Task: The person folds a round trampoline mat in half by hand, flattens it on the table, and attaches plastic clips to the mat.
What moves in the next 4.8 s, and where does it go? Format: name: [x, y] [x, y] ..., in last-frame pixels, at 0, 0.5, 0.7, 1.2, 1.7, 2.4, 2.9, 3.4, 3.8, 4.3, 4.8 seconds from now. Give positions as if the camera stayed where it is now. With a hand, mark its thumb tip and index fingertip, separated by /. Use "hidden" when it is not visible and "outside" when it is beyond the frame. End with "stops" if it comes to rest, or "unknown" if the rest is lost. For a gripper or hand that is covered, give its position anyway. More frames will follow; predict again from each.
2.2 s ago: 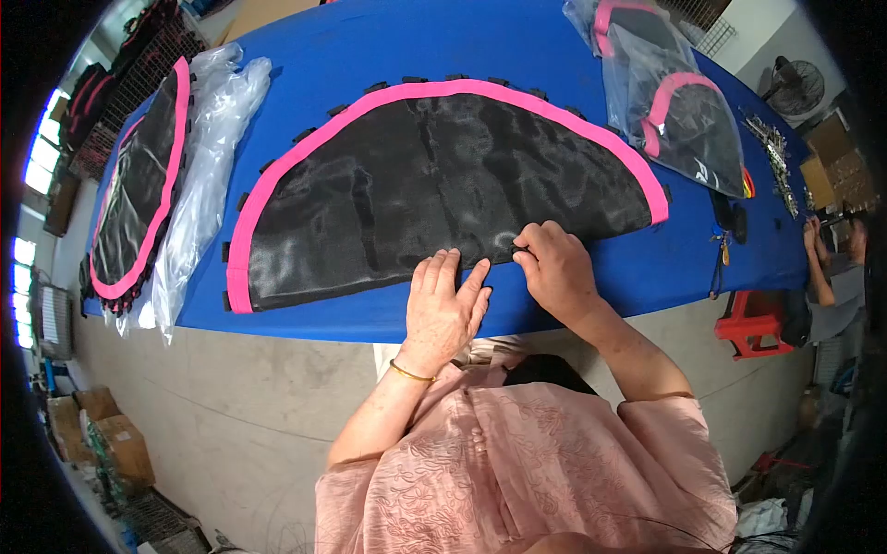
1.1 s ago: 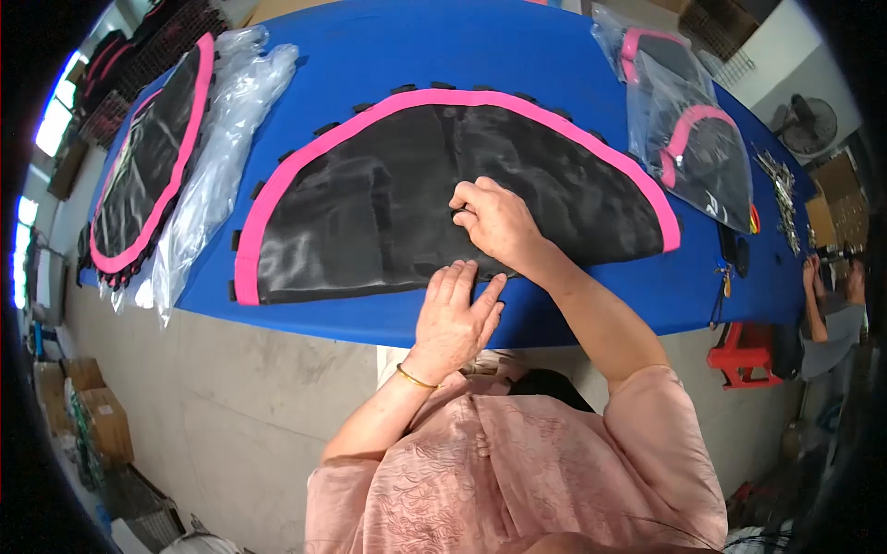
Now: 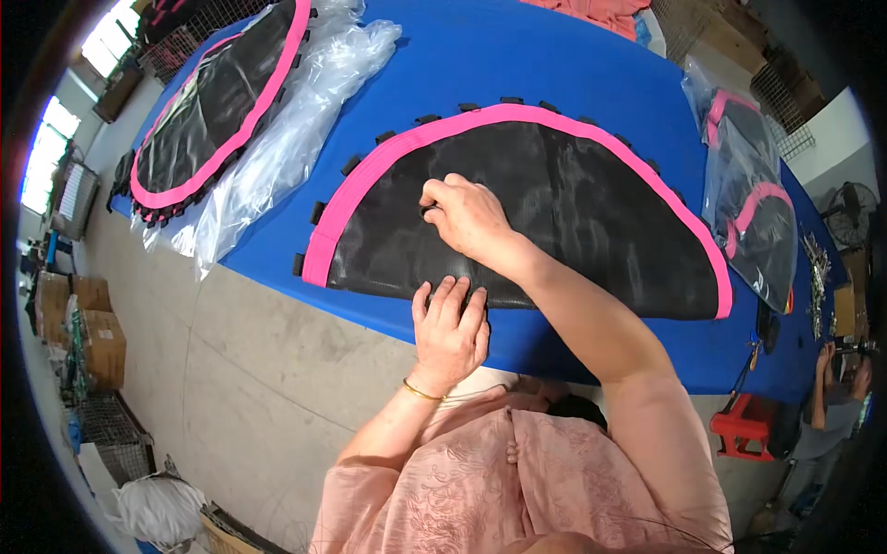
small black clip: [425, 209] [452, 153] [438, 147] [456, 167] [586, 212] [677, 230] [662, 213] [649, 184] [589, 142] [638, 199] [614, 221]
left hand: [481, 317]/[481, 291] [480, 318]/[481, 291] [479, 317]/[481, 290] [478, 316]/[481, 288] [478, 316]/[483, 289] [474, 315]/[479, 287] [506, 318]/[504, 286] [534, 326]/[530, 298] stops
right hand: [430, 214]/[430, 204] [452, 156]/[456, 146] [438, 150]/[445, 141] [459, 173]/[462, 162] [588, 217]/[594, 208] [674, 232]/[683, 228] [658, 215]/[665, 210] [649, 186]/[655, 184] [588, 144]/[595, 139] [634, 203]/[643, 199] [616, 225]/[621, 220]

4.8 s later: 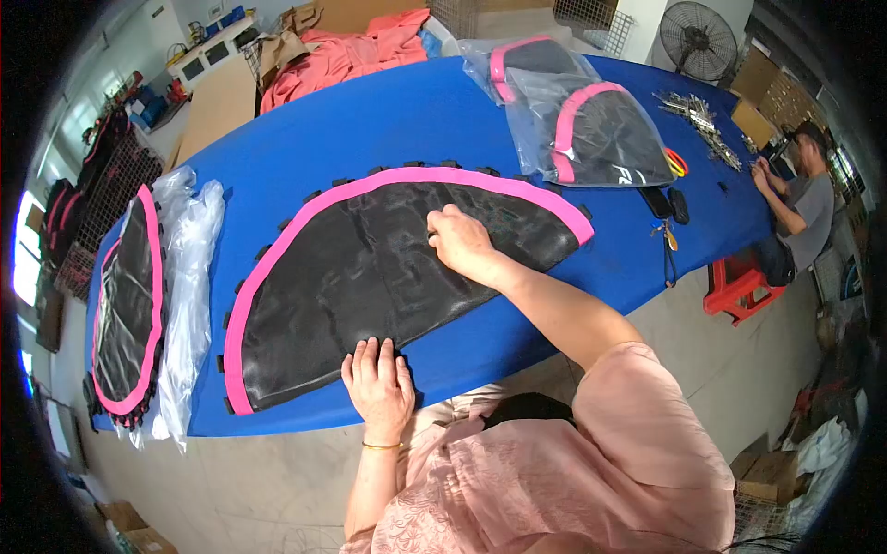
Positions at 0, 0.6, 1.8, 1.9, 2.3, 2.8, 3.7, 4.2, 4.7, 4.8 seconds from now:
small black clip: [431, 235] [517, 201] [325, 222] [327, 225] [366, 275] [426, 291] [544, 247] [442, 306] [408, 315] [401, 325]
right hand: [434, 237]/[437, 231] [517, 205]/[523, 196] [325, 224]/[328, 216] [329, 228]/[330, 219] [371, 276]/[371, 268] [429, 294]/[427, 285] [545, 250]/[548, 244] [447, 308]/[448, 300] [412, 316]/[412, 308] [407, 325]/[404, 317]

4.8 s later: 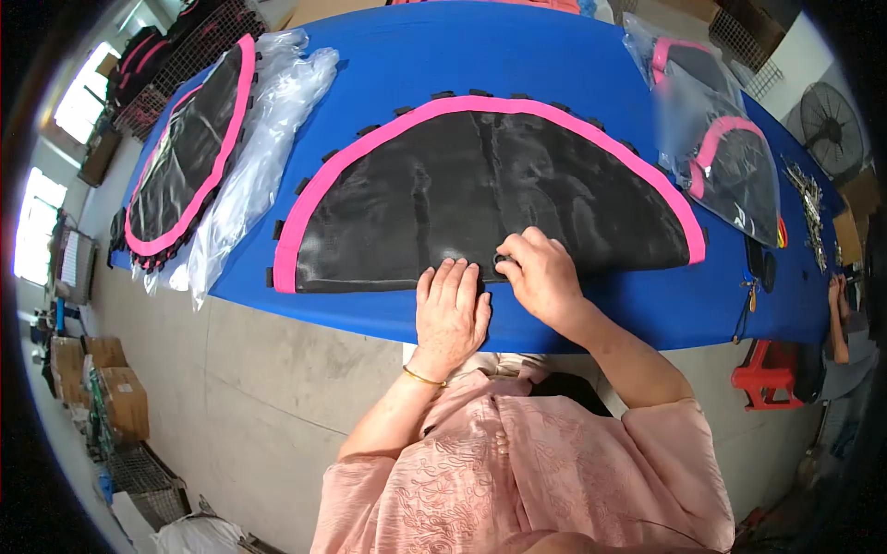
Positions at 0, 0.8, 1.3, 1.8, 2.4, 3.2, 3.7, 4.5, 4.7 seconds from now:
small black clip: [500, 259] [411, 243] [524, 253] [589, 227] [627, 246] [585, 250] [554, 233] [594, 190] [631, 209]
left hand: [485, 295]/[478, 266] [409, 277]/[400, 264] [408, 276]/[399, 263] [502, 297]/[504, 268] [477, 295]/[494, 272] [574, 258]/[584, 239] [545, 232]/[542, 223] [594, 194]/[584, 185] [630, 213]/[622, 205]
right hand: [505, 262]/[507, 253] [415, 244]/[418, 235] [528, 256]/[535, 247] [587, 230]/[595, 222] [627, 250]/[636, 245] [586, 261]/[591, 237] [558, 304]/[563, 293] [565, 338]/[567, 329] [563, 343]/[566, 333]

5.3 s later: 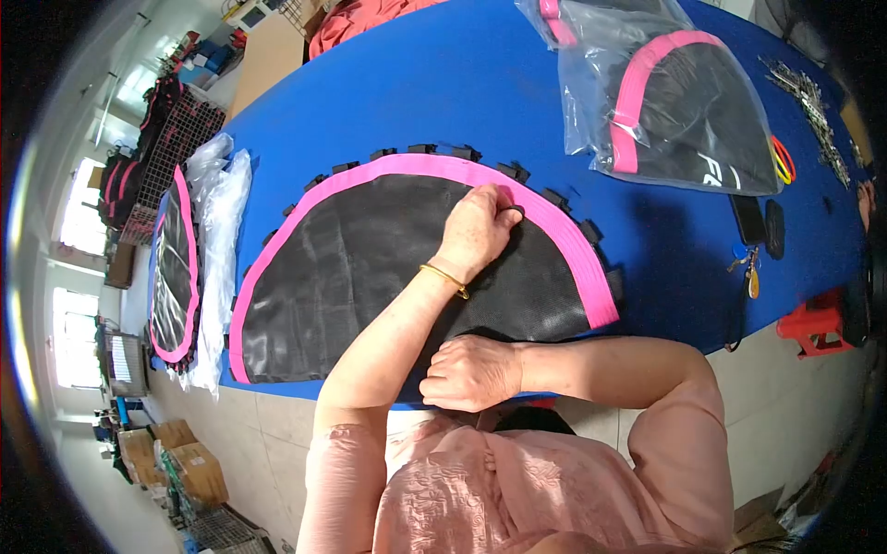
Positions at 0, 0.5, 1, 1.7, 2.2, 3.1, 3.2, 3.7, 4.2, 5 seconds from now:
small black clip: [516, 209] [375, 179] [428, 180] [344, 193] [310, 231] [392, 340] [391, 347] [408, 368] [341, 357] [427, 311]
left hand: [516, 215]/[503, 207] [376, 180]/[362, 183] [428, 181]/[419, 177] [346, 193]/[335, 199] [312, 235]/[304, 238] [393, 347]/[384, 340] [391, 354]/[382, 348] [404, 373]/[394, 369] [339, 361]/[332, 363] [422, 328]/[415, 316]
right hand: [432, 402]/[450, 389] [436, 402]/[450, 391] [432, 403]/[452, 390] [432, 401]/[452, 390] [434, 400]/[450, 388] [425, 306]/[432, 307] [426, 305]/[433, 306] [428, 304]/[433, 308] [430, 304]/[435, 310] [427, 319]/[417, 302]

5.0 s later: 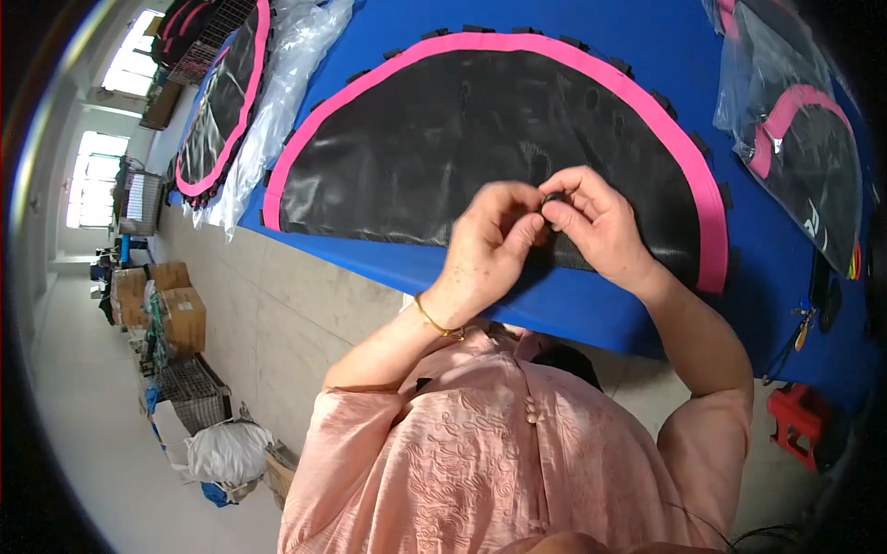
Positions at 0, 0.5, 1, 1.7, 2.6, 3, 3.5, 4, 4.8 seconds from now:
small black clip: [552, 201] [556, 195] [556, 195] hidden [403, 208] [451, 193] [589, 139] [599, 97] [651, 160]
left hand: [538, 217]/[535, 201] [586, 499]/[604, 329] [617, 469]/[559, 302] [584, 331]/[572, 268] [403, 215]/[395, 208] [451, 200]/[439, 194] [585, 142]/[574, 129] [598, 99]/[582, 87] [648, 163]/[641, 149]
right hand: [547, 210]/[543, 188] [547, 205]/[547, 191] [547, 205]/[546, 192] [549, 213]/[546, 197] [541, 215]/[537, 202] [533, 240]/[529, 233] [526, 284]/[525, 273] [529, 286]/[527, 274] [526, 302]/[528, 286]

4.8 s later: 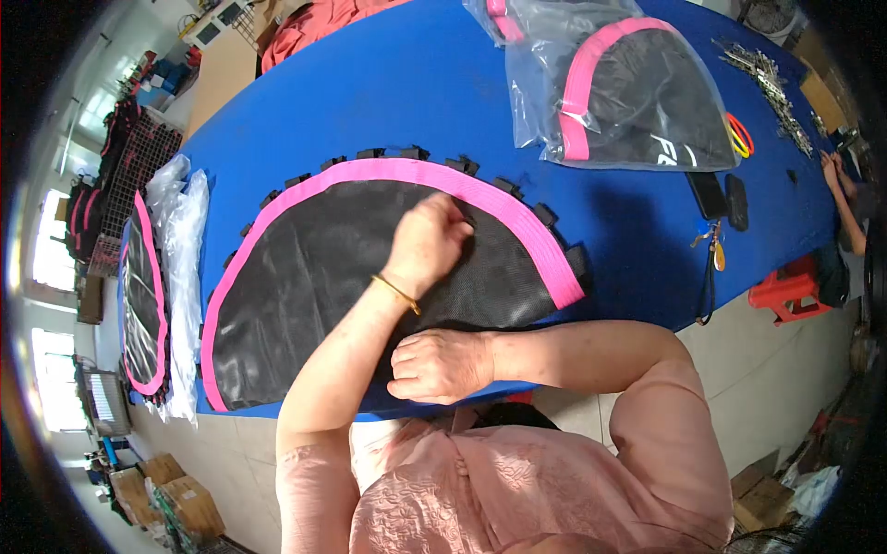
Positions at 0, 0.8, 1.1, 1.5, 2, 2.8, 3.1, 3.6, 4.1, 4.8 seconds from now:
small black clip: [467, 222] [363, 181] [422, 187] [293, 206] [237, 266] [342, 345] [336, 358] [353, 282] [362, 189] [356, 245]
left hand: [466, 226]/[454, 218] [363, 183]/[350, 183] [419, 189]/[405, 186] [293, 206]/[282, 211] [238, 269]/[230, 275] [335, 351]/[330, 339] [336, 360]/[327, 353] [349, 375]/[338, 362] stops
right hand: [413, 400]/[406, 388] [413, 394]/[400, 387] [407, 396]/[405, 386] [405, 392]/[399, 385] [408, 384]/[395, 379] [356, 361]/[334, 342] [343, 366]/[330, 356] [358, 281]/[355, 273] [362, 192]/[367, 182] [358, 247]/[358, 238]

